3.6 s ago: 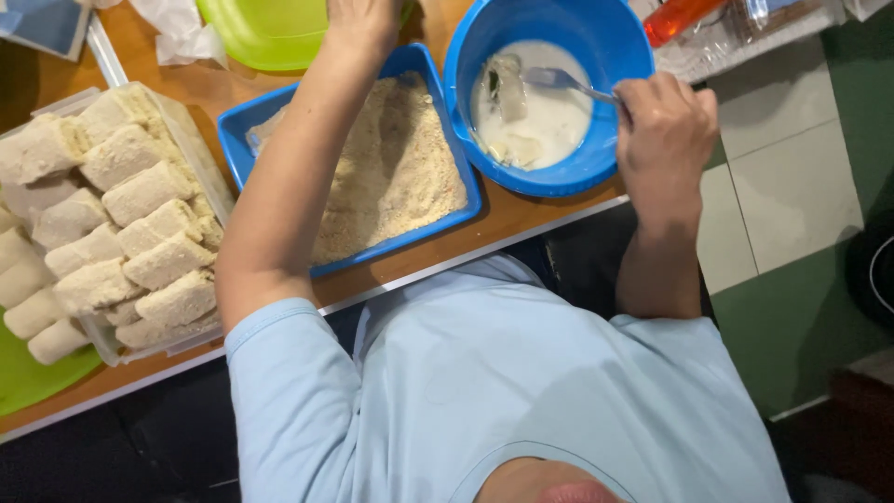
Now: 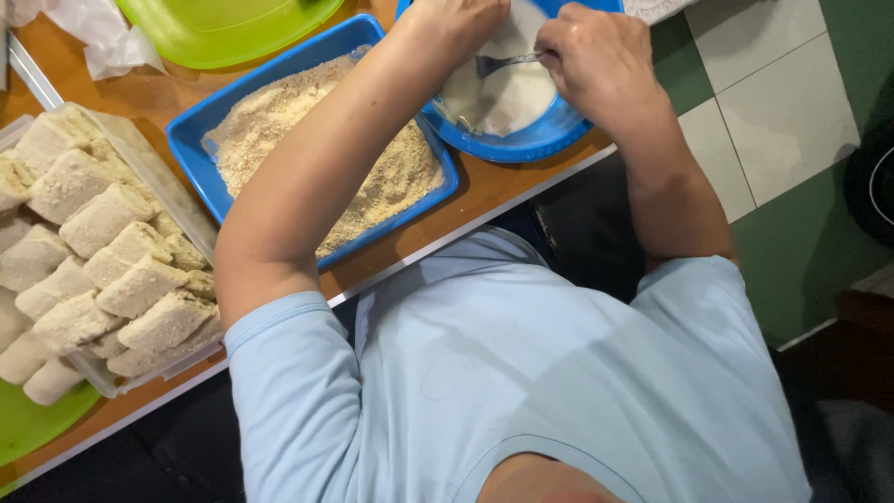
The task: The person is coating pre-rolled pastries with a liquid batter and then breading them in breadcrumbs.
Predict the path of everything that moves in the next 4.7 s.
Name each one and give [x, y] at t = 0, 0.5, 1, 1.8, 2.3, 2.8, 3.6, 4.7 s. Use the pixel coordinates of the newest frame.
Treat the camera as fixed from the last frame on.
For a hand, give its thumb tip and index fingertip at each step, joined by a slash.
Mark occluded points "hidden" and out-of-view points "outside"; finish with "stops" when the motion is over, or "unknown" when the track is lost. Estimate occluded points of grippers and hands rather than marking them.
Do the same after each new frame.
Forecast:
metal fork: [520, 59] [557, 19] [538, 55] [539, 51] [533, 53] [556, 61] [544, 107] [529, 106]
right hand: [547, 54]/[549, 53] [597, 17]/[592, 16] [568, 53]/[568, 51] [589, 60]/[588, 58] [575, 62]/[581, 59] [609, 67]/[605, 64] [576, 90]/[580, 90] [557, 98]/[567, 106]

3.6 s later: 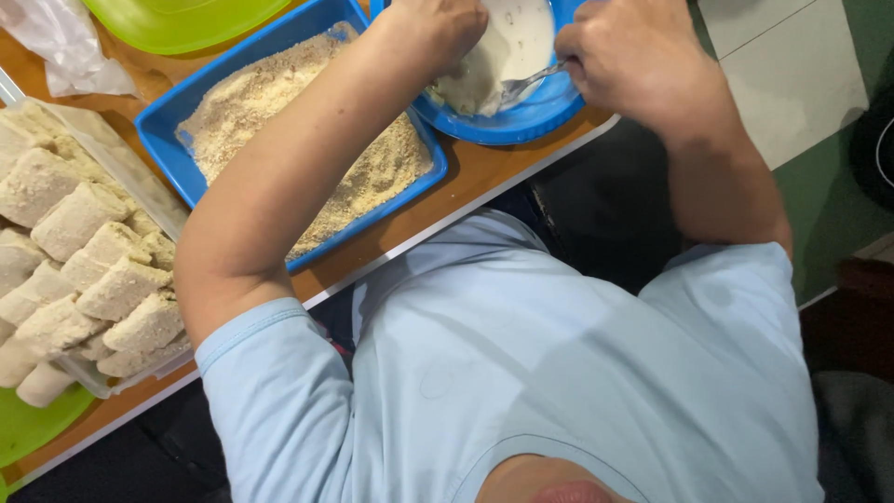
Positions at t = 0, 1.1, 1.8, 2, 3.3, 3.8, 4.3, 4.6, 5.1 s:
metal fork: [536, 77] [520, 77] [523, 81] [523, 81] [523, 47] [535, 52] [548, 57] [556, 60] [591, 31]
broken pastry roll: [468, 81] [468, 83] [471, 84] [471, 87] hidden hidden [488, 45] [484, 39] [498, 32]
left hand: [450, 73]/[459, 39] [447, 49]/[454, 38] [453, 59]/[460, 43] [447, 65]/[459, 50] unknown
right hand: [570, 58]/[574, 57] [549, 67]/[560, 75] [551, 73]/[561, 77] [552, 73]/[564, 78] [570, 36]/[566, 43] unknown

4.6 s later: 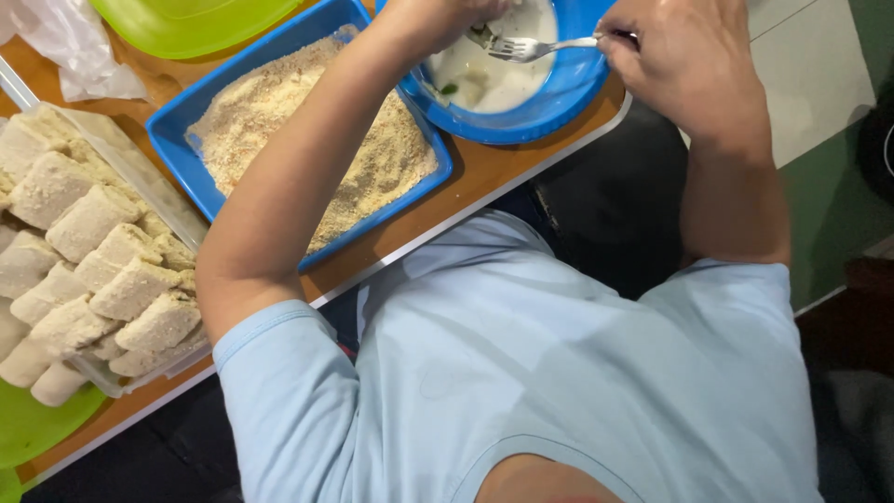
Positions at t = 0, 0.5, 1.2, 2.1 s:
metal fork: [556, 46] [590, 14] [610, 14] outside
broken pastry roll: [483, 28] [497, 21] [511, 7] [508, 0]
left hand: [504, 1]/[495, 6] outside/[497, 2] outside outside
right hand: [608, 36]/[614, 36] [682, 25]/[680, 9] [670, 19]/[676, 6] [691, 39]/[680, 33]

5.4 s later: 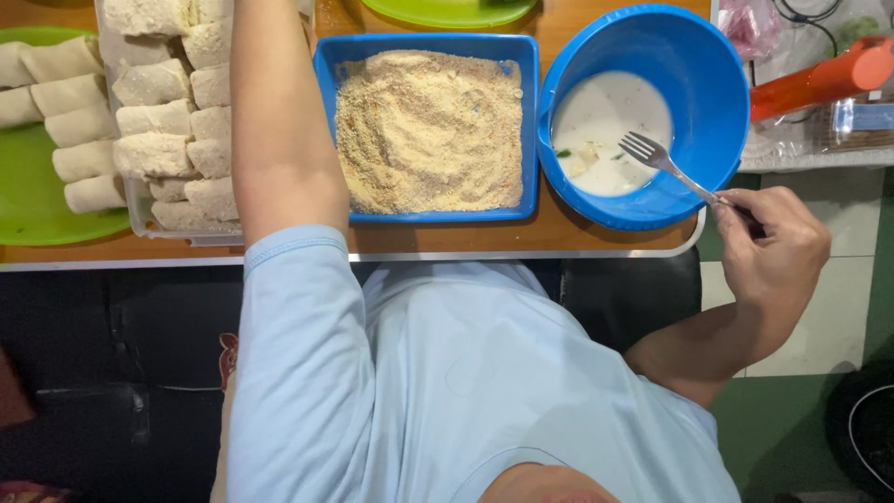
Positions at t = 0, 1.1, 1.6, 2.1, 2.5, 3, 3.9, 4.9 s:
metal fork: [679, 173] [682, 173] [732, 166] [733, 157] [683, 193] [722, 164] [656, 171] [658, 192]
pastry and filling scraps: [581, 156] [581, 156] [581, 156] [581, 156] [581, 156] [581, 156] [581, 169] [586, 187]
right hand: [722, 210]/[725, 198] [724, 207]/[727, 196] [775, 200]/[774, 197] [791, 190]/[772, 180] [733, 199]/[731, 202] [765, 181]/[758, 183] [691, 177]/[694, 177] [695, 192]/[697, 184]

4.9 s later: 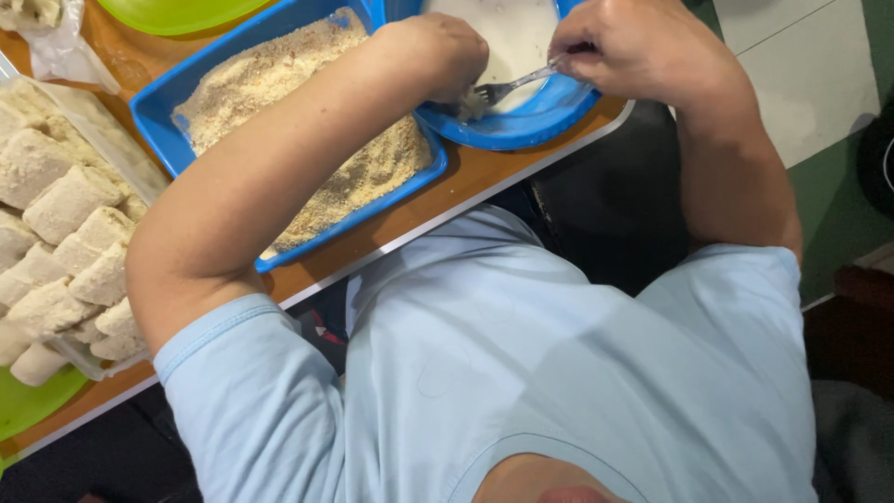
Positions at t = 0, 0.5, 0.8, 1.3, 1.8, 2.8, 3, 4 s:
metal fork: [525, 80] [538, 90] [541, 88] [549, 86] [604, 59] [607, 4] [562, 18] [563, 35]
pastry and filling scraps: [471, 105] [485, 117] [486, 114] [490, 109] [462, 89] [464, 32] [462, 26] [471, 19]
left hand: [451, 98]/[454, 82] [471, 133]/[484, 100] [472, 140]/[485, 102] [468, 135]/[479, 115] [485, 100]/[493, 95] [495, 12]/[495, 12] [493, 7]/[493, 5] outside
right hand: [559, 61]/[558, 50] [581, 67]/[568, 59] [588, 66]/[576, 59] [599, 69]/[587, 57] [657, 55]/[660, 44] [678, 42]/[674, 34] [623, 21]/[622, 24] [627, 39]/[628, 45]

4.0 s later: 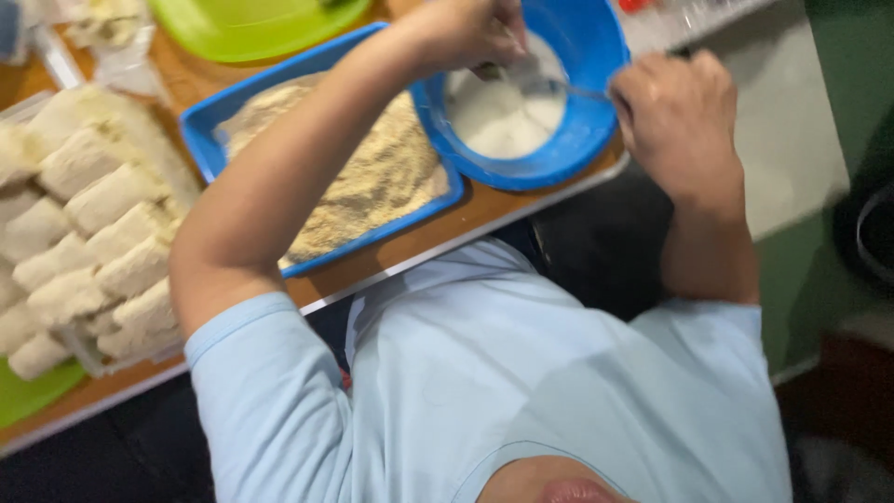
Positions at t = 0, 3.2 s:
right hand: [628, 98]/[629, 103] [594, 102]/[595, 87]

